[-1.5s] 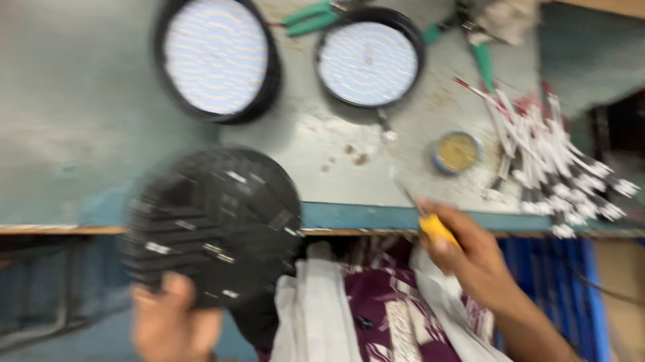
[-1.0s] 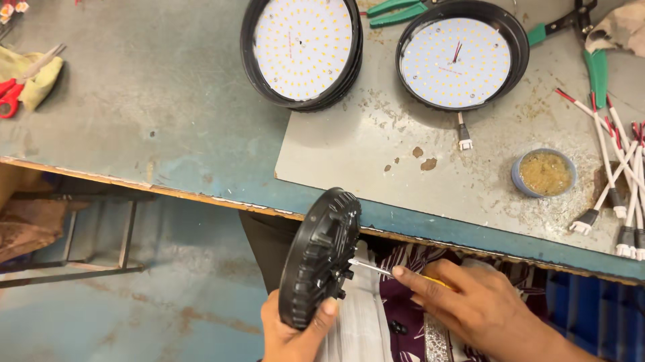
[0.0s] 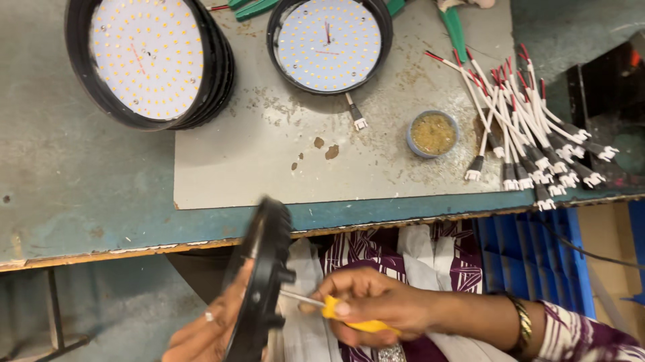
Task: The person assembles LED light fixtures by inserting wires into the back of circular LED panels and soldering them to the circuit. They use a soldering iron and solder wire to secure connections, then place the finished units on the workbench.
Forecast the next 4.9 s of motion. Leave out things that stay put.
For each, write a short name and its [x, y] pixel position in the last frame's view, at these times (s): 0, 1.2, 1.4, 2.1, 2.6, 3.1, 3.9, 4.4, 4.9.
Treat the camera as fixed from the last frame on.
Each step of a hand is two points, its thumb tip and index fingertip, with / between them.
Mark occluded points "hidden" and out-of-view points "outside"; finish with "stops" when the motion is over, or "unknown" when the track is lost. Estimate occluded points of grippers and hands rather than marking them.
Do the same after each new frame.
round black LED fixture: [260, 285] [224, 236] [241, 233] [253, 237] [286, 211] [326, 207] [317, 212] [308, 214] [306, 217]
yellow-handled screwdriver: [338, 310] [274, 153] stops
white wire with connector: hidden hidden hidden [508, 101] [555, 163] [402, 236] [392, 235] [393, 240] [397, 243]
left hand: [240, 317]/[236, 278] [248, 275]/[225, 244] [257, 273]/[231, 242] [269, 278]/[238, 247] [295, 268]/[283, 240] [338, 251]/[334, 256] [328, 253]/[327, 257] [316, 255]/[311, 241] [316, 262]/[310, 241]
right hand: [339, 311]/[312, 303] [502, 86]/[508, 82] [512, 95]/[520, 92] [489, 97]/[502, 93] [595, 161]/[605, 149] [378, 232]/[381, 231] [361, 229]/[364, 223] [357, 233]/[358, 229] [357, 232]/[362, 230]

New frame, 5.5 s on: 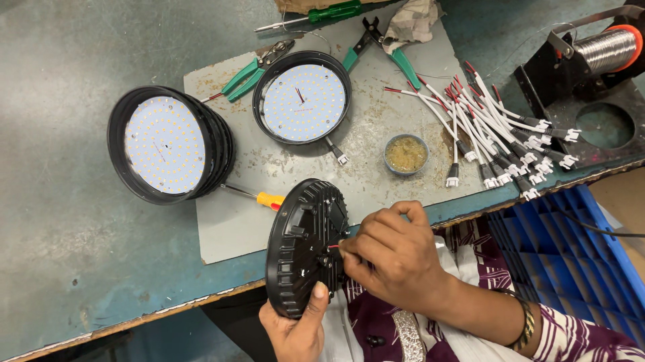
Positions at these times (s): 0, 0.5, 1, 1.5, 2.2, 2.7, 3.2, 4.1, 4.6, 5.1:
round black LED fixture: [307, 248] [346, 260] [397, 243] [387, 234] [323, 227] [308, 89] [297, 98] stops
round black LED fixture: [163, 145] [163, 145] [163, 145] [163, 145] [163, 145] [163, 145] [166, 139] [166, 133] [219, 308] [281, 315]
yellow-handled screwdriver: [264, 199] [264, 199] [264, 199] [264, 199] [264, 199] [264, 199] [263, 200] [383, 146] [398, 226] [361, 293]
white wire with connector: [358, 251] hidden hidden hidden [368, 235] [311, 158] stops
left hand: [322, 287]/[315, 272] [368, 333]/[354, 286] [407, 305]/[417, 282] [385, 288]/[401, 267] [338, 277]/[331, 229] [324, 127]/[337, 81] [233, 132]/[176, 115] [201, 143]/[191, 127] [200, 355]/[174, 318] [310, 352]/[305, 338]
right hand: [345, 250]/[349, 249] [377, 256]/[379, 248] [408, 237]/[391, 233] [417, 210]/[385, 207] [379, 237]/[375, 237] [361, 239]/[355, 184] [293, 221]/[273, 199] [415, 168]/[401, 134] [405, 244]/[382, 210] [390, 313]/[344, 294]

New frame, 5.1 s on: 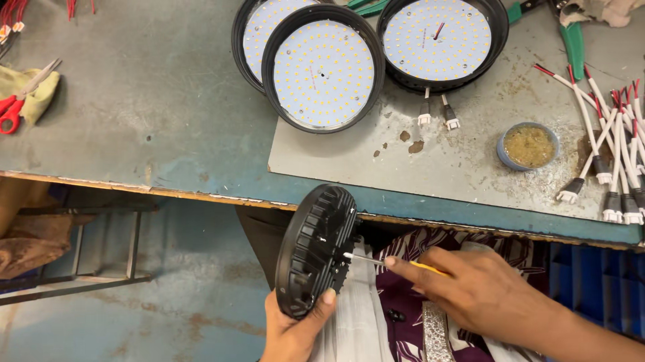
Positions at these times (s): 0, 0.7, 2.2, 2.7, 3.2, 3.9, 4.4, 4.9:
round black LED fixture: [316, 251] [313, 267] [335, 215] [345, 213] [360, 203] [365, 203] stops
yellow-handled screwdriver: [411, 265] [402, 291] [391, 121] stops
white wire with connector: hidden hidden [642, 141] outside outside [431, 223] [427, 221] [426, 224]
left hand: [331, 295]/[330, 281] [329, 310]/[317, 281] [339, 261]/[326, 230] [348, 256]/[332, 222] [361, 248]/[352, 228] [375, 249]/[369, 249] [377, 249]/[370, 251] [379, 255]/[371, 255]
right hand: [425, 297]/[389, 259] [401, 303]/[368, 285] [636, 138]/outside outside outside [408, 219]/[410, 217] [402, 216]/[403, 214] [402, 224]/[402, 216]

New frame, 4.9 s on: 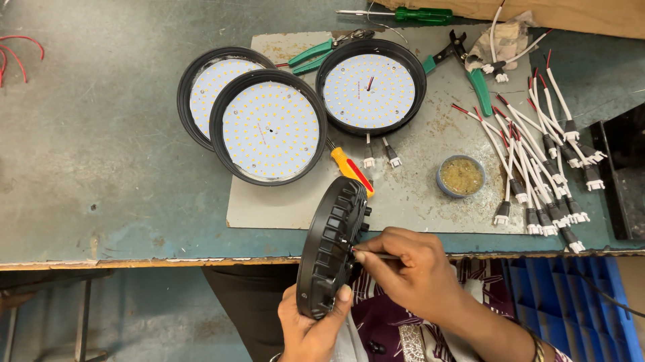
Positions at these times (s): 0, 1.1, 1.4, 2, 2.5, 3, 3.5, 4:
round black LED fixture: [332, 248] [417, 134] [374, 75] [371, 80] stops
round black LED fixture: [268, 128] [268, 128] [268, 128] [268, 129] [219, 144] [253, 293] [270, 301] [277, 320]
yellow-handled screwdriver: [343, 162] [343, 162] [343, 162] [343, 161] [372, 235] [385, 253] [369, 298] [364, 317]
white wire with connector: [387, 256] [428, 145] [398, 132] [399, 137] stops
left hand: [350, 292]/[343, 293] [398, 178]/[409, 148] [368, 111]/[401, 76] [334, 147]/[288, 102] [260, 187]/[239, 157] [258, 330]/[251, 297] [294, 338]/[290, 323] [308, 361]/[289, 336]
right hand: [366, 259]/[366, 251] [417, 133]/[416, 144] [399, 155]/[391, 146] [341, 200]/[345, 181] [421, 240]/[414, 219] [405, 275]/[384, 243] [391, 325]/[360, 294] [389, 345]/[352, 310]

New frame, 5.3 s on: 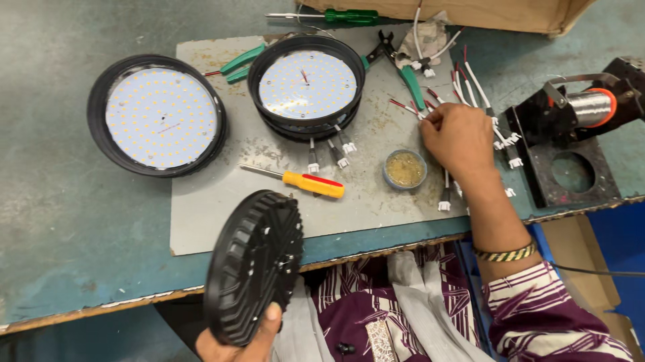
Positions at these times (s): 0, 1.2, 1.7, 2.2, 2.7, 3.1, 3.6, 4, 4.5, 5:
round black LED fixture: [254, 267] [284, 253] [285, 254] [288, 256] [284, 256] [337, 267] [360, 254] [360, 250] [353, 250] [353, 266]
white wire with connector: [428, 121] [350, 255] [347, 259] [346, 268] [343, 266] hidden hidden hidden hidden hidden
left hand: [274, 309]/[255, 281] [306, 291]/[301, 280] [305, 293]/[302, 281] [309, 297]/[304, 283] [307, 297]/[300, 281] [356, 318]/[360, 299] [362, 316]/[387, 296] [359, 317]/[383, 294] [355, 309]/[377, 290] [349, 319]/[374, 302]
right hand: [424, 125]/[430, 123] [331, 256]/[331, 250] [328, 261]/[331, 254] [326, 261]/[333, 255] [323, 262]/[330, 256] [354, 277]/[353, 265] [360, 280]/[353, 267] [365, 276]/[356, 262] [368, 268]/[355, 252] [369, 267]/[353, 247]

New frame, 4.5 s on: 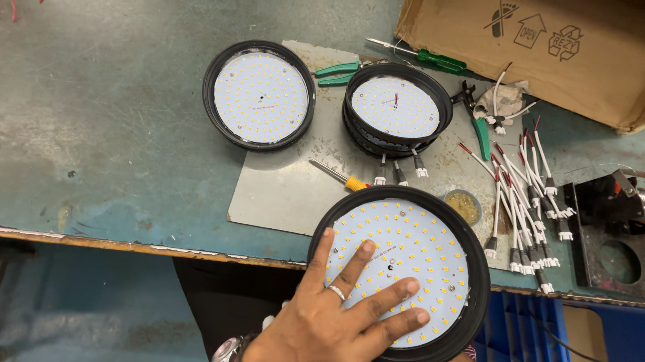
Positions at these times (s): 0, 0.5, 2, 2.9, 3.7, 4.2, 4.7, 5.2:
round black LED fixture: [398, 271] [391, 287] [396, 220] stops
left hand: [389, 328]/[418, 316] [376, 338]/[406, 328] [373, 198]/[368, 199] [358, 219]/[360, 205] [368, 223]/[364, 225] [378, 239]/[378, 232] [377, 236]/[373, 232] [375, 233]/[374, 229]
right hand: [382, 298]/[372, 278] [384, 297]/[371, 273] [377, 238]/[374, 227] [389, 237]/[385, 229] [407, 248]/[408, 221] [412, 252]/[414, 243] [467, 240]/[470, 232] [458, 224]/[475, 194]

